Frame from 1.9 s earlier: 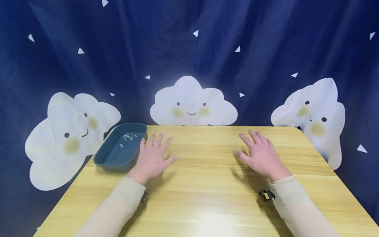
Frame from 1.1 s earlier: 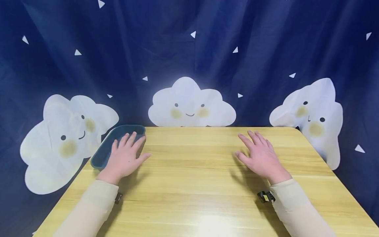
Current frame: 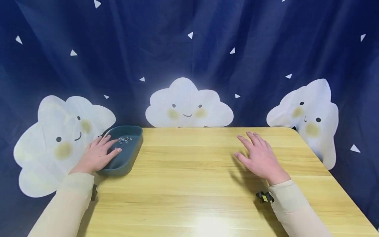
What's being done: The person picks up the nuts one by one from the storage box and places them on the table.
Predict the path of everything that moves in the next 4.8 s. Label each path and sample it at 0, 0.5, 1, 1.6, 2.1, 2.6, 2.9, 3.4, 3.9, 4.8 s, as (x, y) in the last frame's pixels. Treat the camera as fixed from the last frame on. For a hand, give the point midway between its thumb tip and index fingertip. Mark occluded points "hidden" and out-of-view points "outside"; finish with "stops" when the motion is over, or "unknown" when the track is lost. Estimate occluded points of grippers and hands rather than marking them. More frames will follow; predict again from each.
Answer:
dark teal storage box: (117, 151) (117, 152) (122, 152) (139, 155) (153, 159) (169, 161) (179, 162) (185, 166) (202, 177) (204, 178)
left hand: (116, 145) (116, 148) (120, 152) (135, 158) (147, 164) (159, 170) (163, 176) (169, 187) (180, 202) (189, 212)

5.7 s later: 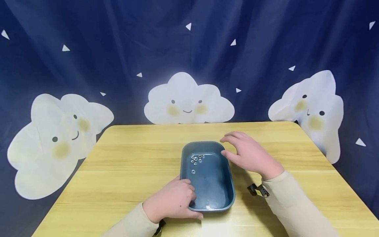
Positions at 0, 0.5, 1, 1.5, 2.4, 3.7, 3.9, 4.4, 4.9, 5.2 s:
small silver nut: (194, 172) (194, 172) (194, 172) (194, 172) (196, 173) (199, 169) (201, 167) (207, 162) (217, 154) (224, 151)
right hand: (220, 147) (200, 148) (190, 157) (190, 168) (195, 175) (199, 170) (202, 168) (208, 161) (219, 155) (225, 151)

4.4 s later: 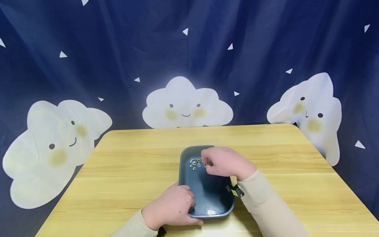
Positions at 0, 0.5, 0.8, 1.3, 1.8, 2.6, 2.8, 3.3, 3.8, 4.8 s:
small silver nut: (205, 167) (216, 158) (223, 155) (227, 159) (227, 163) (227, 164) (228, 164) (228, 164) (228, 164) hidden
right hand: (207, 166) (218, 159) (224, 155) (229, 159) (229, 164) (229, 164) (229, 161) (227, 155) (220, 154) (198, 165)

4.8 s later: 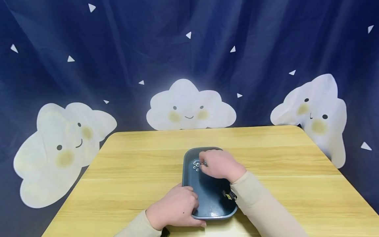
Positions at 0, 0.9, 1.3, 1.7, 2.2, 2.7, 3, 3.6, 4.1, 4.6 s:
small silver nut: (197, 170) (198, 169) (201, 174) (205, 179) (206, 179) (207, 179) (206, 178) (210, 168) (218, 162) (225, 158)
right hand: (201, 166) (199, 175) (204, 179) (206, 182) (209, 183) (209, 181) (207, 179) (213, 169) (220, 163) (227, 158)

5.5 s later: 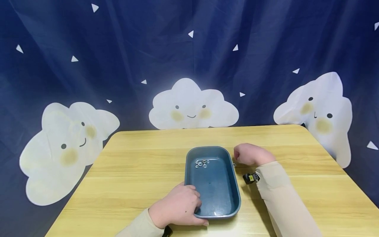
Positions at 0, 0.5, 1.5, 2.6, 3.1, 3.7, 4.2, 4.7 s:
small dark metal nut: (205, 161) (205, 161) (205, 161) (205, 161) (205, 161) (205, 164) (206, 166) (208, 171)
right hand: (237, 160) (237, 163) (227, 154) (200, 163) (203, 168) (203, 170) (207, 173) (211, 174)

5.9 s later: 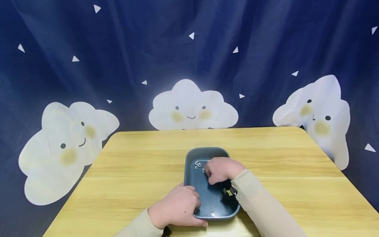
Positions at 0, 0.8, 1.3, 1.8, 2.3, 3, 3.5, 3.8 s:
small dark metal nut: (210, 176) (209, 175) (218, 165) (231, 158) (239, 159) (240, 166) stops
right hand: (211, 180) (212, 178) (220, 168) (233, 160) (241, 161) (242, 167) (240, 165) (237, 159)

